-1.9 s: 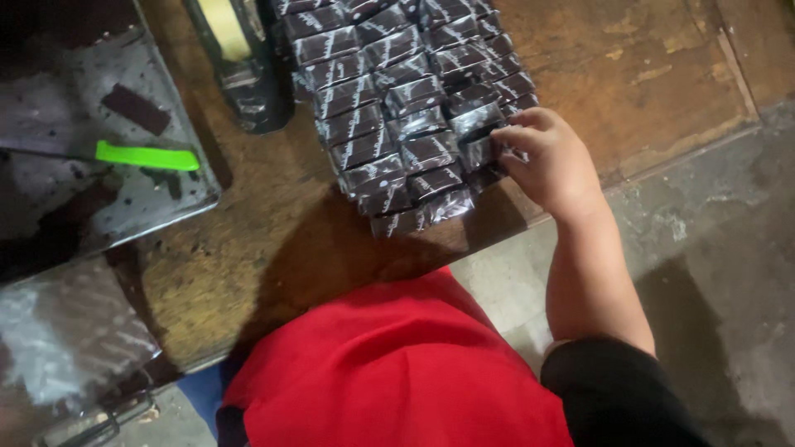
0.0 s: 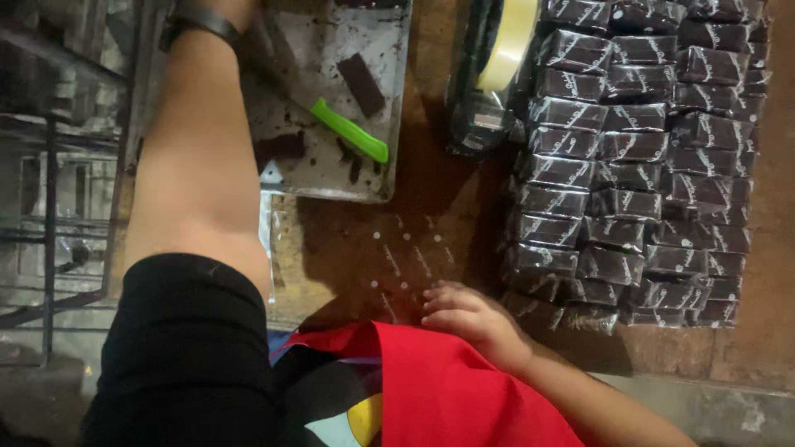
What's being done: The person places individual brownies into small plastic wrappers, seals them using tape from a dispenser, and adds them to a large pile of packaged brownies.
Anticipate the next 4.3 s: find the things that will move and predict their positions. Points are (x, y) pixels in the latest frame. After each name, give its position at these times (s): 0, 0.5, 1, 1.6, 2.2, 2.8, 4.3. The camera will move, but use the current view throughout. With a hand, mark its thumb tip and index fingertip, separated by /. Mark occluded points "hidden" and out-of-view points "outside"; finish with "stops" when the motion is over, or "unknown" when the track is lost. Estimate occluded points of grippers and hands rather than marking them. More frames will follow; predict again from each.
dark brownie bar: hidden hidden (423, 273) (428, 260) (429, 263) (422, 278) (412, 299)
clear printed plastic wrapper: (407, 264) (416, 276) (428, 293) (419, 278) (419, 281) (424, 281) (412, 299)
right hand: (445, 347)/(428, 324) (447, 347)/(441, 333) (452, 344)/(449, 333) (437, 272)/(447, 236) (438, 280)/(441, 241) (442, 267)/(448, 265) (420, 270)/(422, 256)

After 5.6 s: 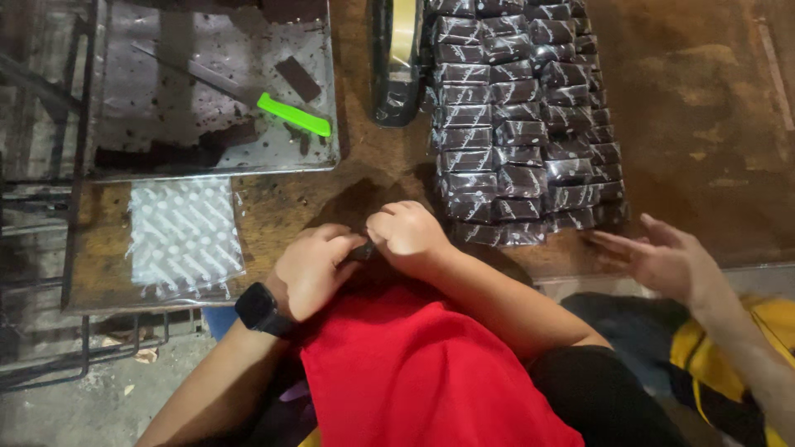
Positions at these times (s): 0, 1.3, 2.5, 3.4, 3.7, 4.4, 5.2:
dark brownie bar: (364, 250) (364, 248) (387, 232) (385, 253) (368, 253) (256, 205) (301, 167)
clear printed plastic wrapper: (364, 250) (364, 248) (387, 232) (385, 253) (368, 253) (256, 205) (301, 167)
left hand: (353, 266)/(362, 242) (354, 260)/(352, 238) (393, 260)/(373, 218) (386, 278)/(386, 264) (381, 268)/(368, 238) (286, 216)/(244, 195) (311, 174)/(288, 129)
right hand: (372, 233)/(372, 232) (378, 264)/(374, 250) (415, 237)/(416, 223) (400, 249)/(396, 241) (399, 253)/(385, 246) (426, 54)/(429, 55) (380, 153)/(374, 141)

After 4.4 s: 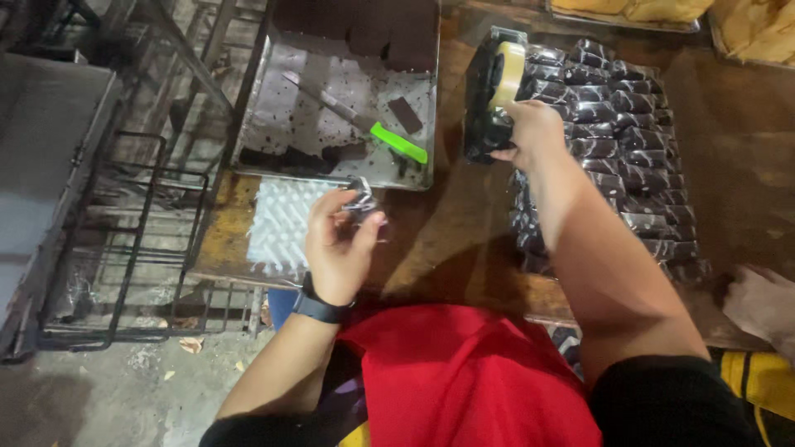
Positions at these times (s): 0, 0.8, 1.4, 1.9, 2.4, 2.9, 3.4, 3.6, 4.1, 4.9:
dark brownie bar: (360, 205) (404, 179) (452, 230) (450, 239) (455, 245) (452, 236) (446, 218) (467, 225) (463, 226) (462, 231)
clear printed plastic wrapper: (360, 205) (404, 179) (452, 230) (450, 239) (455, 245) (452, 236) (446, 218) (467, 225) stops
left hand: (380, 218)/(354, 195) (410, 185)/(400, 146) (458, 245)/(457, 204) (459, 256)/(461, 224) (453, 266)/(443, 230) (446, 264)/(432, 210) (437, 236)/(407, 175) (449, 245)/(423, 182) (460, 252)/(452, 215) (456, 266)/(472, 253)
right hand: (506, 102)/(507, 103) (475, 175)/(471, 165) (464, 218)/(467, 207) (470, 237)/(483, 211) (467, 228)/(463, 216) (447, 263)/(451, 210) (448, 243)/(463, 204) (473, 245)/(506, 207) (464, 232)/(476, 218) (465, 265)/(474, 239)

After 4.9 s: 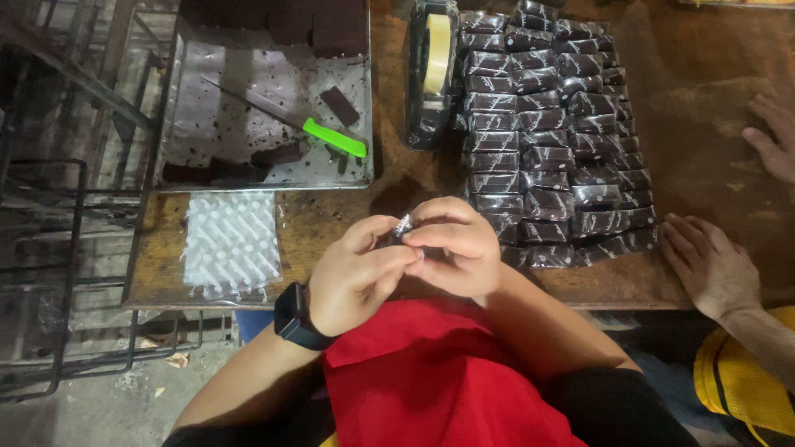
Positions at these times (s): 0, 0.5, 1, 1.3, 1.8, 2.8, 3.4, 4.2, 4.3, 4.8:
dark brownie bar: (400, 232) (400, 239) (391, 233) (386, 227) (384, 234) (386, 237) (388, 235) (389, 239) (392, 242) (387, 248)
clear printed plastic wrapper: (401, 230) (400, 239) (393, 233) (386, 227) (384, 234) (389, 237) (388, 235) (389, 239) (392, 242) (387, 248)
left hand: (401, 269)/(410, 254) (398, 265)/(406, 252) (393, 249)/(392, 229) (391, 248)/(376, 217) (390, 262)/(391, 246) (390, 253)/(382, 232) (391, 264)/(390, 248) (386, 267)/(385, 249) (386, 272)/(388, 257) (386, 274)/(395, 265)
right hand: (409, 267)/(411, 240) (414, 241)/(414, 232) (447, 183)/(431, 174) (442, 121)/(444, 109) (398, 260)/(393, 238) (456, 163)/(444, 155) (398, 259)/(399, 241) (396, 268)/(397, 244) (396, 275)/(397, 249) (400, 253)/(397, 236)

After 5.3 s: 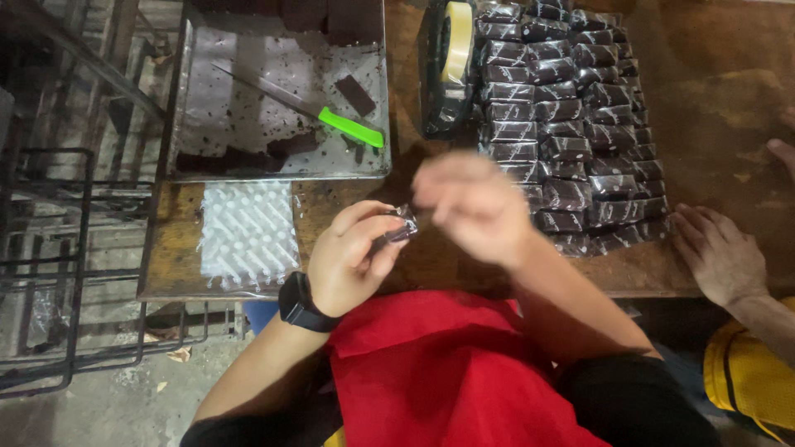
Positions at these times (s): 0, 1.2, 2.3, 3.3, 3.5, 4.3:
dark brownie bar: (397, 225) (380, 217) (404, 229) (418, 238) (417, 238) (416, 245)
clear printed plastic wrapper: (400, 225) (380, 217) (404, 229) (418, 238) (417, 238) (416, 245)
left hand: (401, 241)/(398, 221) (384, 228)/(373, 201) (409, 246)/(398, 218) (419, 256)/(416, 218) (418, 256)/(413, 216) (419, 260)/(409, 232)
right hand: (444, 201)/(439, 200) (415, 179)/(407, 173) (411, 220)/(423, 208) (422, 221)/(427, 219) (425, 220)/(423, 211) (425, 237)/(426, 228)

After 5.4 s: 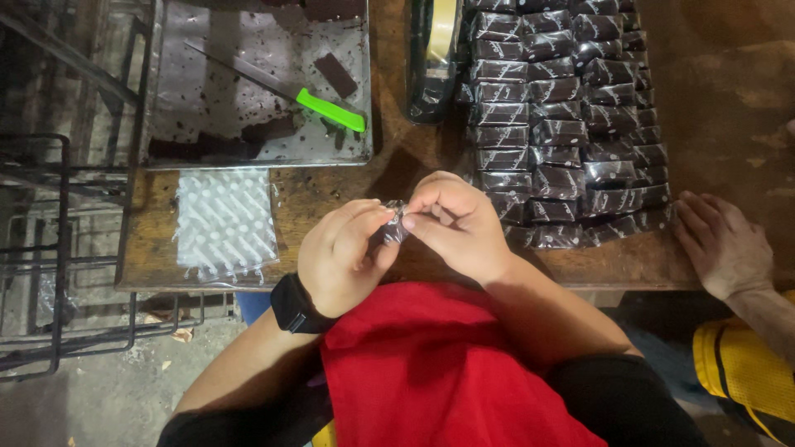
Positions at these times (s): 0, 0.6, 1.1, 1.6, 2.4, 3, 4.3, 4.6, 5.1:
left hand: (396, 235)/(382, 213) (396, 247)/(393, 217) (399, 248)/(395, 219) (395, 250)/(395, 232) (394, 254)/(397, 221) (395, 248)/(400, 232) (397, 254)/(377, 234) (394, 247)/(371, 224) (396, 251)/(378, 233)
right hand: (408, 223)/(411, 215) (408, 233)/(411, 224) (413, 235)/(419, 230) (413, 236)/(421, 229) (417, 238)/(424, 232) (417, 228)/(421, 225) (410, 256)/(400, 213) (407, 244)/(415, 207) (408, 252)/(409, 226)

